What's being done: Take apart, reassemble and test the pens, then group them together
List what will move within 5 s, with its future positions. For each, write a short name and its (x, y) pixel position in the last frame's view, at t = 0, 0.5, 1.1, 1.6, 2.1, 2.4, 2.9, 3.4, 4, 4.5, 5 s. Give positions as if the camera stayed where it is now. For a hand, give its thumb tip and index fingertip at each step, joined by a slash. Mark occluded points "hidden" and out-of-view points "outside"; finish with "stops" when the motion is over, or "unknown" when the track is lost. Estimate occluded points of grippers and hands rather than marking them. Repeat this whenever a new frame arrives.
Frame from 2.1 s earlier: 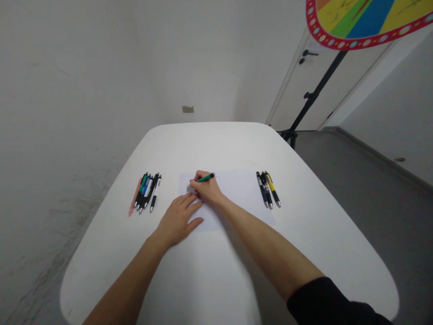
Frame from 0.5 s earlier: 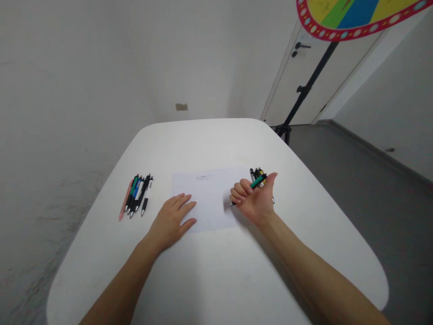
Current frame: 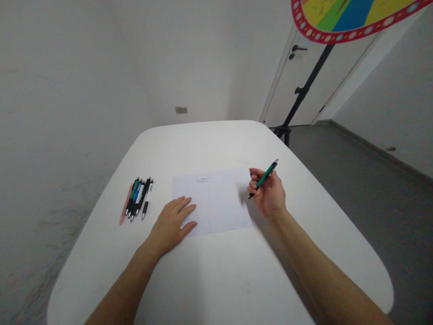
green pen with black grip: (263, 179) (249, 183) (250, 183) (252, 189) stops
white pen with black clip: (147, 199) (147, 199) (147, 199) (149, 192) (158, 192) (205, 202) (218, 205) (222, 200) stops
left hand: (193, 221)/(195, 206) (193, 221)/(195, 206) (192, 220)/(195, 207) (152, 201)/(145, 202) (154, 198)/(150, 202) (196, 212)/(191, 214) (196, 214)/(199, 215) (203, 203)/(201, 199) (199, 208)/(200, 216) (197, 205)/(200, 208) (199, 206)/(202, 213)
right hand: (273, 165)/(253, 172) (250, 186)/(246, 178) (250, 186)/(250, 184) (239, 187)/(240, 186) (227, 194)/(227, 192) (202, 225)/(200, 210) (210, 207)/(212, 207) (216, 199)/(221, 200) (216, 202)/(220, 204) stops

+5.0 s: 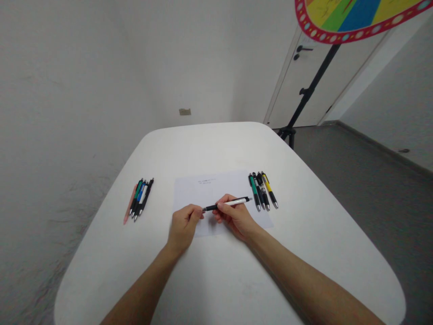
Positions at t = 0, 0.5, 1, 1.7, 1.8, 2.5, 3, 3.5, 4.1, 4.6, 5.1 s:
white pen with black clip: (227, 204) (226, 204) (227, 204) (228, 203) (228, 203) (229, 202) (229, 203) (229, 203) (229, 203) (234, 202) (236, 201)
silver pen tip cone: hidden hidden hidden (204, 208) (202, 209) (189, 206) (189, 207) (190, 207) hidden hidden hidden
left hand: (200, 208)/(203, 215) (198, 207)/(204, 218) (200, 209)/(203, 218) (203, 210)/(204, 211) (203, 210)/(203, 207) (187, 208)/(192, 207) (190, 210)/(193, 205) (189, 208)/(190, 204) (202, 210)/(204, 213) stops

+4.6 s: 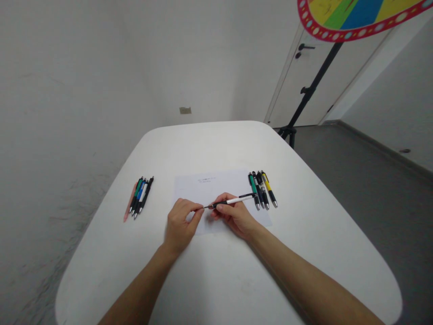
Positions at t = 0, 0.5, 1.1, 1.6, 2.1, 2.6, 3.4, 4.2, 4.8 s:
white pen with black clip: (233, 200) (235, 199) (238, 196) (237, 196) (237, 196) (237, 194) (237, 195) (241, 193) (241, 192)
small metal pen spring: (205, 208) (203, 208) (193, 198) (194, 203) (195, 204) (196, 204) hidden (196, 204) (196, 204)
thin black ink refill: hidden (209, 207) (213, 202) (212, 202) (212, 202) (212, 202) (207, 202) (202, 201) (202, 202)
left hand: (201, 208)/(203, 211) (200, 209)/(202, 210) (187, 201)/(188, 203) (192, 208)/(192, 214) (193, 209)/(193, 215) (196, 209)/(196, 209) (194, 204)/(195, 205) (199, 209)/(202, 212) (204, 216)/(203, 223)
right hand: (216, 207)/(218, 204) (218, 206)/(221, 202) (223, 200)/(226, 197) (222, 200)/(225, 197) (222, 199)/(225, 196) (222, 200)/(225, 197) (221, 200)/(224, 198) (226, 195)/(229, 194) (227, 195)/(230, 194)

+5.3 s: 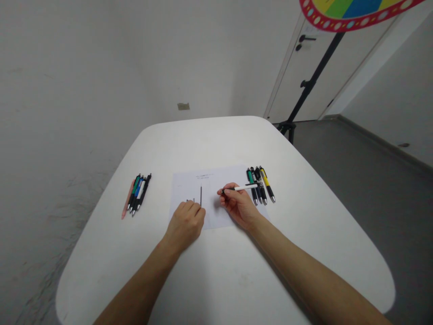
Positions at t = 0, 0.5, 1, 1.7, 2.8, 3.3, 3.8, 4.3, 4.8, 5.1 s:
white pen with black clip: (239, 188) (238, 187) (229, 195) (225, 193) (242, 185) (235, 188) (215, 194) (211, 192) (216, 186) (217, 185)
black rubber pen grip: hidden hidden (216, 204) (210, 201) (208, 199) stops
left hand: (202, 213)/(201, 219) (205, 213)/(203, 217) (212, 214)/(208, 207) (203, 206)/(204, 206) (208, 206)/(210, 209) (184, 193)/(184, 192) (175, 193)/(178, 188) stops
right hand: (223, 191)/(227, 189) (223, 192)/(226, 190) (212, 210)/(214, 204) (218, 196)/(220, 196) (231, 185)/(232, 186) (229, 185)/(231, 186) (219, 194)/(218, 194) (220, 190)/(218, 184) (221, 184)/(222, 178) (222, 184)/(223, 177)

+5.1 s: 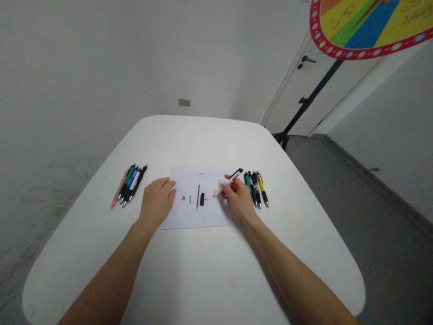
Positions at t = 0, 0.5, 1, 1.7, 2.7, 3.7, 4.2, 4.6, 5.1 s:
white pen with black clip: (228, 182) (225, 192) (221, 189) (222, 186) (222, 186) (222, 186) (220, 194) stops
right hand: (222, 183)/(223, 177) (222, 197)/(220, 184) (217, 195)/(214, 187) (213, 200)/(208, 201) (210, 200)/(210, 201) (218, 204)/(217, 192) (227, 198)/(214, 192) (232, 197)/(217, 185) (228, 190)/(221, 186)

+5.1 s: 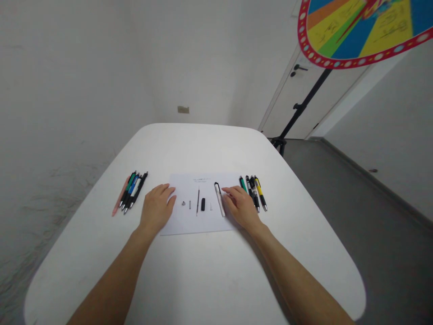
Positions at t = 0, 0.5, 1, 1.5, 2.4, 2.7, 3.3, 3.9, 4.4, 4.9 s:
white pen with black clip: (220, 199) (220, 195) (224, 192) (225, 190) (224, 191) (227, 193) (225, 196) (224, 197) (231, 192) (231, 192)
left hand: (174, 195)/(175, 190) (176, 193)/(178, 187) (210, 217)/(215, 210) (209, 216)/(212, 217) (198, 203)/(205, 204) (201, 203)/(204, 205) (199, 203)/(203, 206) (204, 205)/(202, 205) (204, 209)/(205, 201) (202, 202)/(207, 200)
right hand: (226, 195)/(220, 191) (222, 203)/(215, 197) (225, 199)/(219, 190) (226, 197)/(220, 188) (221, 194)/(220, 186) (220, 195)/(224, 193) (216, 198)/(223, 197) (216, 199)/(222, 198) (227, 193)/(230, 192) (225, 194)/(229, 192)

